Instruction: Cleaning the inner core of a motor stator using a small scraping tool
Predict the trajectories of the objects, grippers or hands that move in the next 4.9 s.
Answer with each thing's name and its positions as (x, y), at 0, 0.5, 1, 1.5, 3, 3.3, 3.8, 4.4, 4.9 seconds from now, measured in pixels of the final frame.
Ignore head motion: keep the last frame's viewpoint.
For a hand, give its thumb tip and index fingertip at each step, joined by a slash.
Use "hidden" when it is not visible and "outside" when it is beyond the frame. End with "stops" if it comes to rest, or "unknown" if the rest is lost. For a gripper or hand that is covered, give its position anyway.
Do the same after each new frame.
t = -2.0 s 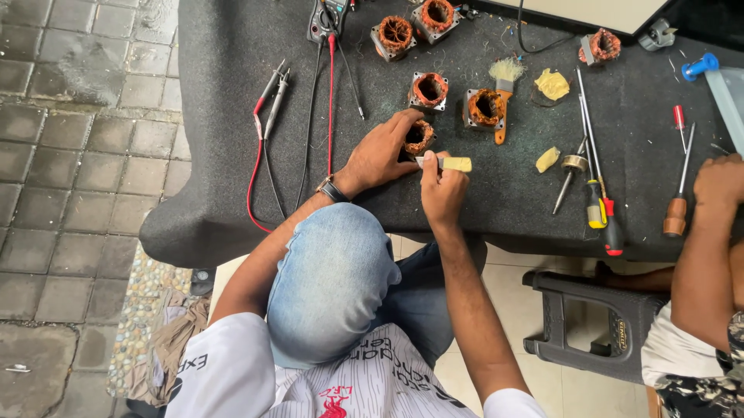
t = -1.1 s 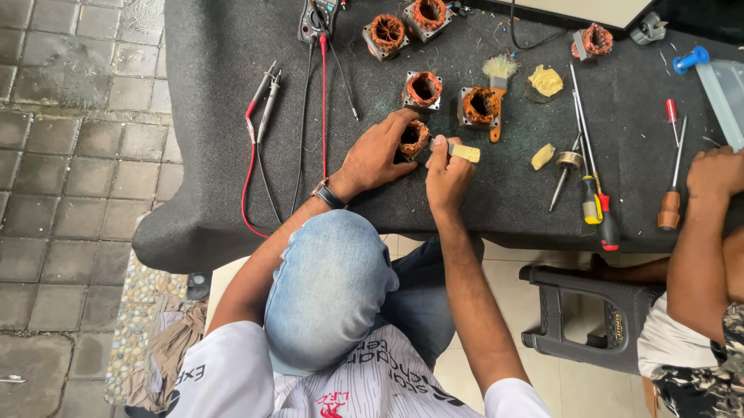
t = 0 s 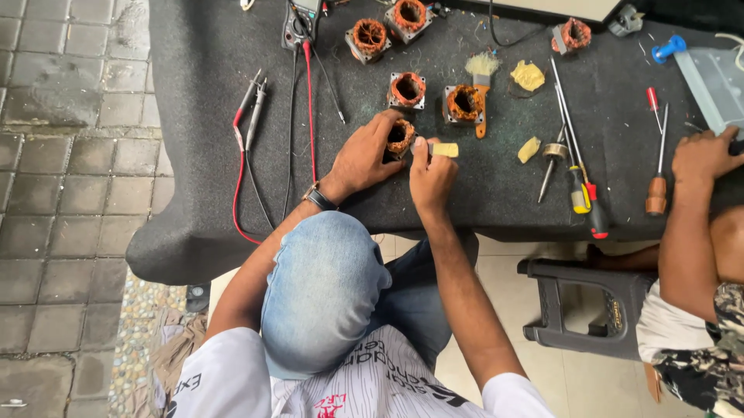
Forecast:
scraper blade with yellow taped handle: (436, 149) (434, 148) (433, 157) (431, 157) (432, 160) (432, 160) (427, 164) (433, 156) (438, 163)
right hand: (423, 139)/(419, 151) (427, 139)/(424, 148) (427, 147)/(425, 160) (423, 145)/(422, 156) (416, 147)/(412, 162) (416, 150)/(412, 164) (413, 153)/(411, 167) (420, 144)/(415, 157) (424, 149)/(418, 166)

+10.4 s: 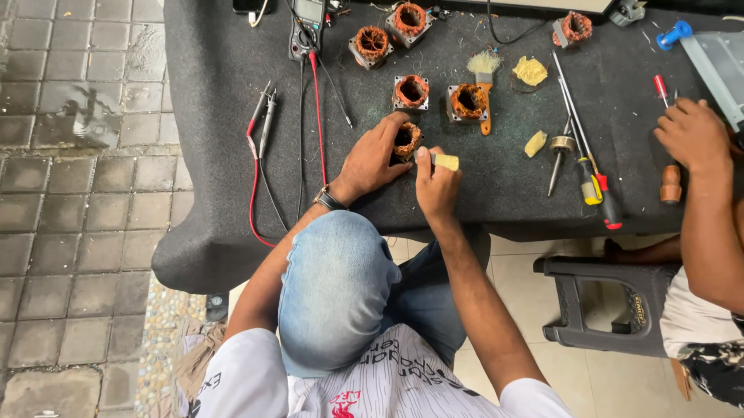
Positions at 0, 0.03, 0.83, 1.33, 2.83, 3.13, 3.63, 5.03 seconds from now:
scraper blade with yellow taped handle: (437, 160) (435, 161) (438, 155) (438, 156) (443, 151) (439, 156) (447, 164) (446, 63)
left hand: (408, 169)/(408, 117) (408, 168)/(408, 117) (408, 168)/(408, 118) (408, 169)/(408, 119) (408, 168)/(410, 118) (407, 170)/(410, 119) (413, 170)/(409, 112) outside
right hand: (424, 146)/(422, 160) (422, 148)/(421, 162) (428, 144)/(425, 159) (428, 144)/(425, 158) (428, 142)/(426, 154) (429, 144)/(424, 159) (431, 155)/(419, 173) (428, 54)/(422, 75)

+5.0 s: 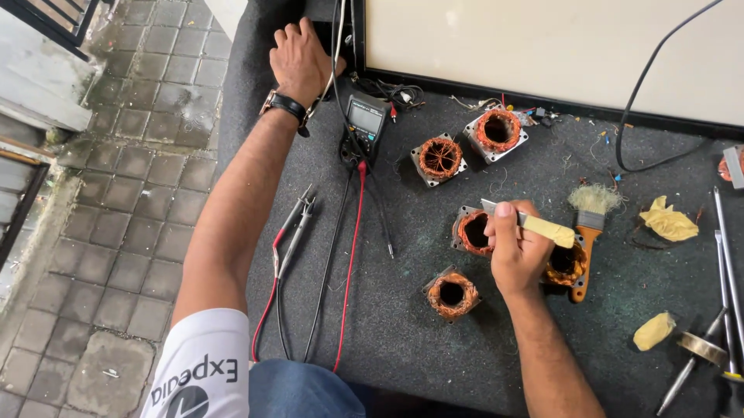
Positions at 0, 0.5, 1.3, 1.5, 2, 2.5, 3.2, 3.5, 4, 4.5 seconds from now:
scraper blade with yellow taped handle: (529, 222) (525, 222) (519, 224) (518, 223) (518, 224) (518, 223) (518, 221) (520, 220) (547, 233) (534, 227)
left hand: (345, 65)/(308, 33) (342, 61)/(307, 31) (344, 60)/(308, 31) (345, 62)/(309, 32) (342, 61)/(305, 30) (339, 59)/(301, 20) (284, 20)/(293, 33) (273, 46)/(272, 47) (466, 270)/(475, 235) (457, 327)/(477, 277)
right hand: (504, 208)/(492, 224) (499, 208)/(489, 227) (494, 209)/(485, 227) (494, 210)/(485, 229) (494, 211)/(483, 228) (494, 209)/(484, 229) (495, 208)/(487, 226) (496, 207)/(486, 227) (519, 215)/(508, 224) (513, 210)/(499, 230)

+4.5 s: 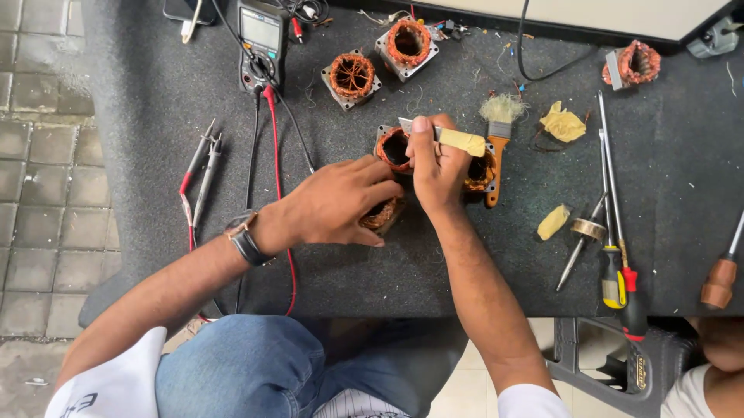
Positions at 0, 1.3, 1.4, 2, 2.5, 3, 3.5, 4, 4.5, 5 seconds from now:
copper-wound motor stator: (380, 212) (374, 214) (373, 212) (371, 213) (370, 215) (376, 214) (375, 211) (375, 203) (383, 232) (383, 240)
scraper blade with yellow taped handle: (445, 136) (443, 134) (442, 133) (441, 132) (440, 132) (440, 135) (445, 148) (478, 280) (467, 282) (467, 291)
left hand: (384, 245)/(398, 193) (377, 244)/(391, 186) (373, 240)/(390, 179) (388, 212)/(389, 190) (381, 206)/(385, 191) (386, 203)/(396, 181) (383, 192)/(394, 189) (393, 211)/(401, 182) (387, 260)/(407, 215) (405, 287)/(390, 219)
right hand: (425, 120)/(414, 144) (421, 119)/(412, 143) (422, 118)/(412, 144) (421, 118)/(412, 141) (420, 117)/(411, 140) (417, 124)/(412, 143) (426, 133)/(416, 150) (466, 264)/(447, 282) (456, 264)/(442, 266) (450, 274)/(445, 264)

